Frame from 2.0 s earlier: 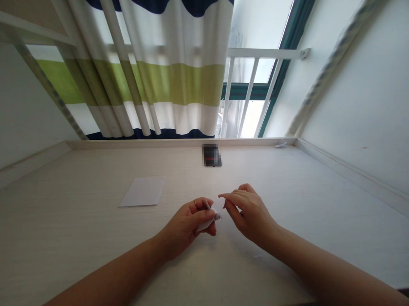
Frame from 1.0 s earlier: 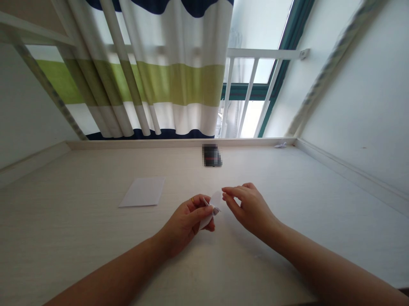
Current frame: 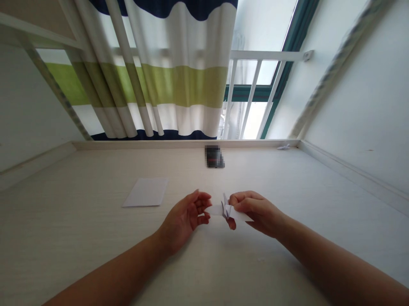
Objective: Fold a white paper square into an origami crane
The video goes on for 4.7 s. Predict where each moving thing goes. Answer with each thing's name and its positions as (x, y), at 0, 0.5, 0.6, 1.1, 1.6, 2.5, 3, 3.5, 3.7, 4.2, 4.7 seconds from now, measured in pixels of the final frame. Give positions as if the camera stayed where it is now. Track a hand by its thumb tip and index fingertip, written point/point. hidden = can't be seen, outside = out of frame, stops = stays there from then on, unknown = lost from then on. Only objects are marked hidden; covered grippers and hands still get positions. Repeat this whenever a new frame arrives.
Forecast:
white origami crane: (227, 211) (222, 216) (222, 217) (224, 220) (224, 224) (224, 215) (220, 214) (214, 227) stops
left hand: (201, 192)/(209, 198) (214, 214)/(210, 226) (214, 215)/(211, 227) (222, 226)/(219, 237) (222, 230)/(218, 236) (222, 225)/(219, 229) (210, 213)/(219, 213) (217, 212)/(217, 221) (218, 217)/(219, 222) (219, 219)/(219, 224) (217, 218)/(216, 222)
right hand: (235, 207)/(238, 215) (229, 209)/(232, 215) (229, 209)/(232, 216) (227, 212)/(232, 219) (231, 223)/(236, 229) (235, 192)/(229, 202) (230, 201)/(220, 192) (225, 212)/(212, 204) (220, 215)/(212, 205) (219, 215)/(216, 219) (219, 213)/(213, 220)

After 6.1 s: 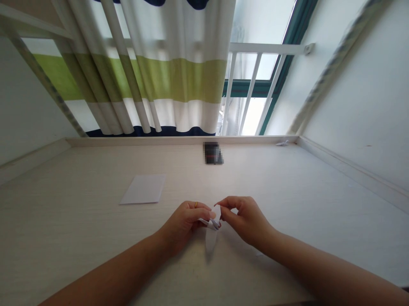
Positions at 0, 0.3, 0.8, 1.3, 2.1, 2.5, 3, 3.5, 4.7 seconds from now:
white origami crane: (213, 225) (213, 225) (213, 224) (204, 200) (208, 205) (212, 212) (220, 200) (218, 201) (211, 192)
left hand: (215, 215)/(217, 219) (215, 216)/(216, 220) (215, 214)/(217, 219) (202, 191)/(205, 194) (207, 197)/(209, 204) (213, 204)/(213, 210) (204, 192)/(211, 199) (220, 214)/(217, 213) (205, 192)/(198, 186)
right hand: (221, 207)/(212, 215) (220, 208)/(211, 215) (222, 203)/(215, 210) (212, 211)/(212, 216) (213, 211)/(217, 225) (217, 211)/(217, 212) (225, 196)/(226, 200) (223, 197)/(223, 202) (226, 198)/(228, 192)

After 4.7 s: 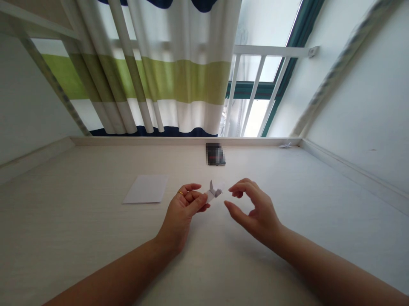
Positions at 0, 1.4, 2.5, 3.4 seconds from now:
white origami crane: (213, 193) (217, 217) (218, 231) (227, 186)
left hand: (208, 193)/(201, 187) (207, 203)/(212, 192) (206, 209)/(218, 210) (210, 203)/(209, 205)
right hand: (229, 200)/(231, 194) (228, 212)/(226, 218) (226, 222)/(225, 228) (233, 185)/(233, 190)

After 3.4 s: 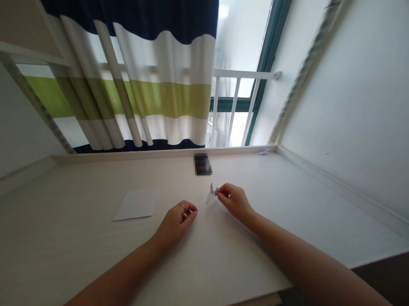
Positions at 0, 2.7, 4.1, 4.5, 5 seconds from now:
white origami crane: (212, 194) (268, 156) stops
left hand: (197, 211)/(197, 213) (199, 213)/(198, 218) (157, 202)/(163, 196) (154, 200)/(160, 190) (147, 199)/(152, 193)
right hand: (218, 192)/(218, 197) (279, 150)/(282, 148) (206, 217)/(199, 220) stops

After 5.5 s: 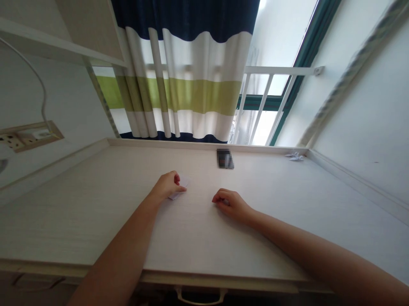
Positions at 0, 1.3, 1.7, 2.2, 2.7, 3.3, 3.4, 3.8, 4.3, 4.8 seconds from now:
white paper square: (178, 187) (191, 168) (210, 192) (215, 191) (221, 190) (221, 198) (222, 198) (223, 193) stops
left hand: (183, 187)/(179, 181) (160, 159)/(163, 159) (207, 176)/(215, 180) (217, 186)/(221, 188) (218, 186)/(221, 186) (222, 195)/(222, 194) (221, 193)/(220, 191) (217, 187)/(214, 189) stops
right hand: (219, 202)/(213, 204) (199, 167)/(193, 165) (224, 199)/(216, 197) (227, 198)/(227, 199) (230, 188)/(232, 194) (226, 193)/(227, 197) (225, 192)/(227, 198) (227, 189)/(230, 194) stops

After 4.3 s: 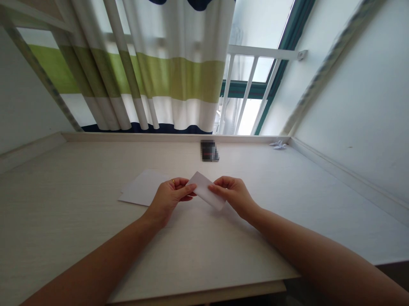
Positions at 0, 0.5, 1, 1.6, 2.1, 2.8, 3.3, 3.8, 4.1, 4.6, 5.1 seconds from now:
white paper square: (207, 190) (207, 191) (208, 191) (209, 199) (207, 195) (203, 182) (204, 173) (207, 176) (208, 176) (205, 178) (205, 180)
left hand: (197, 183)/(195, 184) (197, 184)/(195, 183) (197, 183)/(196, 183) (198, 184)/(197, 180) (190, 173)/(193, 174) (195, 180)/(193, 185) (191, 180)/(185, 183) (195, 184)/(185, 182) (196, 179)/(194, 175) (197, 180)/(194, 179) (196, 180)/(194, 181)
right hand: (209, 186)/(213, 190) (210, 184)/(213, 189) (210, 184)/(212, 190) (209, 184)/(208, 193) (212, 180)/(210, 188) (216, 178)/(214, 182) (220, 180)/(218, 180) (218, 180)/(219, 185) (217, 181)/(220, 186) (218, 178)/(223, 181) (219, 178)/(229, 180)

